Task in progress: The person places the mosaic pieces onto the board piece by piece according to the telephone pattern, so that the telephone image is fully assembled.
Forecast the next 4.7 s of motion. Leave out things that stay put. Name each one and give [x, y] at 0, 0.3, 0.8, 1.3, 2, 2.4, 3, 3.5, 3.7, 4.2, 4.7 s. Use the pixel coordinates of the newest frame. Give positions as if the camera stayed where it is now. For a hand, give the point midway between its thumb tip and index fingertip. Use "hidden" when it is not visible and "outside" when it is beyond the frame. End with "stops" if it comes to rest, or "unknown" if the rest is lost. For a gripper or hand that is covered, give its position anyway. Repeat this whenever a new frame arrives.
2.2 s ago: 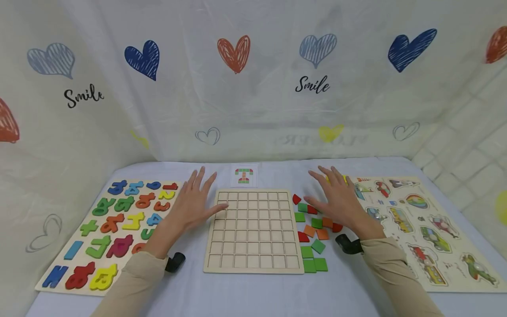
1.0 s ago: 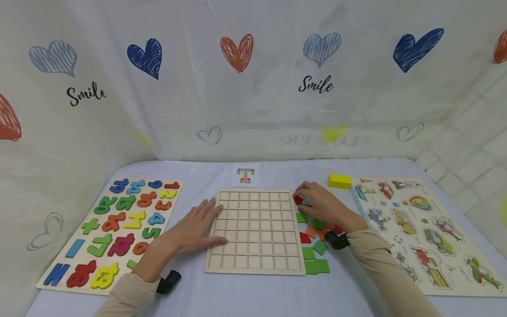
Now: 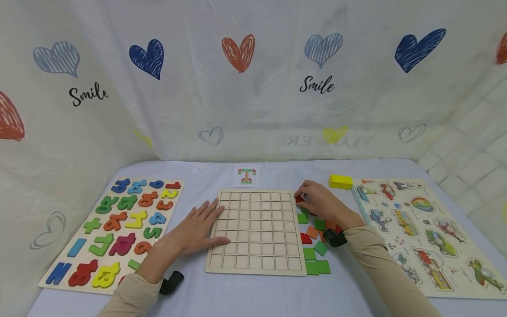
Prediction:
red quarter-circle mosaic piece: [299, 200] [300, 199] [300, 199] [301, 198] [299, 195] [297, 195] [292, 196] [281, 200] [279, 202] [277, 204] [276, 205]
right hand: [303, 204] [303, 203] [303, 203] [303, 203] [304, 196] [303, 198] [296, 201] [287, 201] [285, 202] [283, 204] [281, 205]

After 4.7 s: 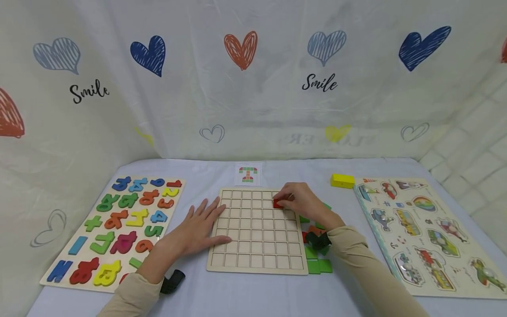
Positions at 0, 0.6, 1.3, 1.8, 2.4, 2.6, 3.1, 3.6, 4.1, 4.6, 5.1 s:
green square mosaic piece: hidden hidden hidden [325, 209] [325, 208] [325, 207] [325, 207] [325, 206] [324, 203] [299, 197] [269, 200]
right hand: [283, 204] [282, 203] [295, 198] [326, 201] [330, 211] [329, 210] [330, 209] [330, 209] [330, 204] [305, 197] [275, 199]

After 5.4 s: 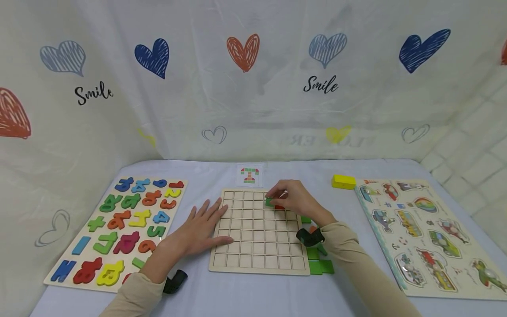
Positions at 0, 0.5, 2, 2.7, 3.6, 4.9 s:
right hand: [275, 201] [274, 204] [274, 204] [274, 206] [321, 205] [313, 209]

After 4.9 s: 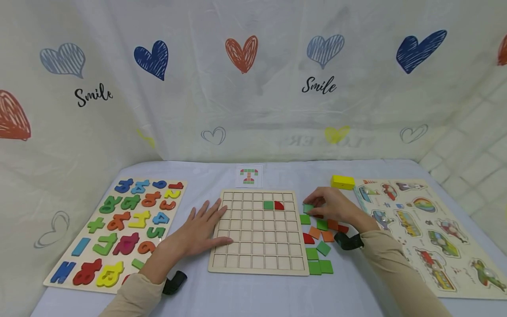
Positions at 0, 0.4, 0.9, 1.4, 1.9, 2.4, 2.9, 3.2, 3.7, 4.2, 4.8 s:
green square mosaic piece: [308, 209] [308, 208] [304, 204] [275, 203] [260, 206] stops
right hand: [312, 209] [313, 210] [309, 205] [281, 205] [265, 207] [263, 205] [263, 205] [262, 204] [262, 204] [264, 206] [305, 216]

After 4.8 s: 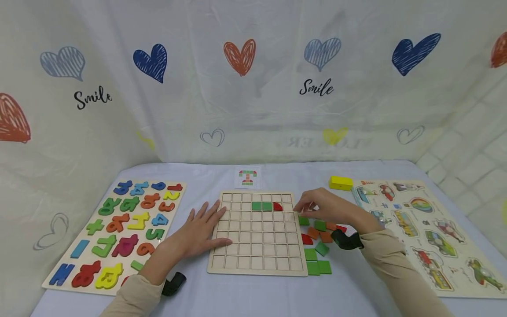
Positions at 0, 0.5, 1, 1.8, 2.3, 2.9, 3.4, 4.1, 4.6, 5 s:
green square mosaic piece: [322, 249] [322, 249] [322, 248] [322, 247] [320, 246] [313, 231] [286, 219] [250, 206] [246, 205] [246, 206]
right hand: [304, 217] [325, 243] [327, 251] [329, 250] [327, 249] [318, 232] [293, 219] [256, 205] [251, 204] [250, 206]

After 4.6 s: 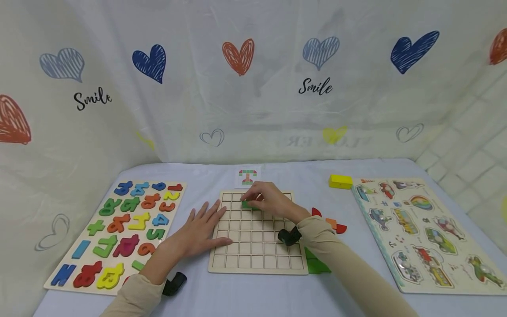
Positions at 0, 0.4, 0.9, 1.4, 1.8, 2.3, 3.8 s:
right hand: [251, 203] [250, 205] [250, 205] [252, 206] [253, 207] [280, 207] [321, 215]

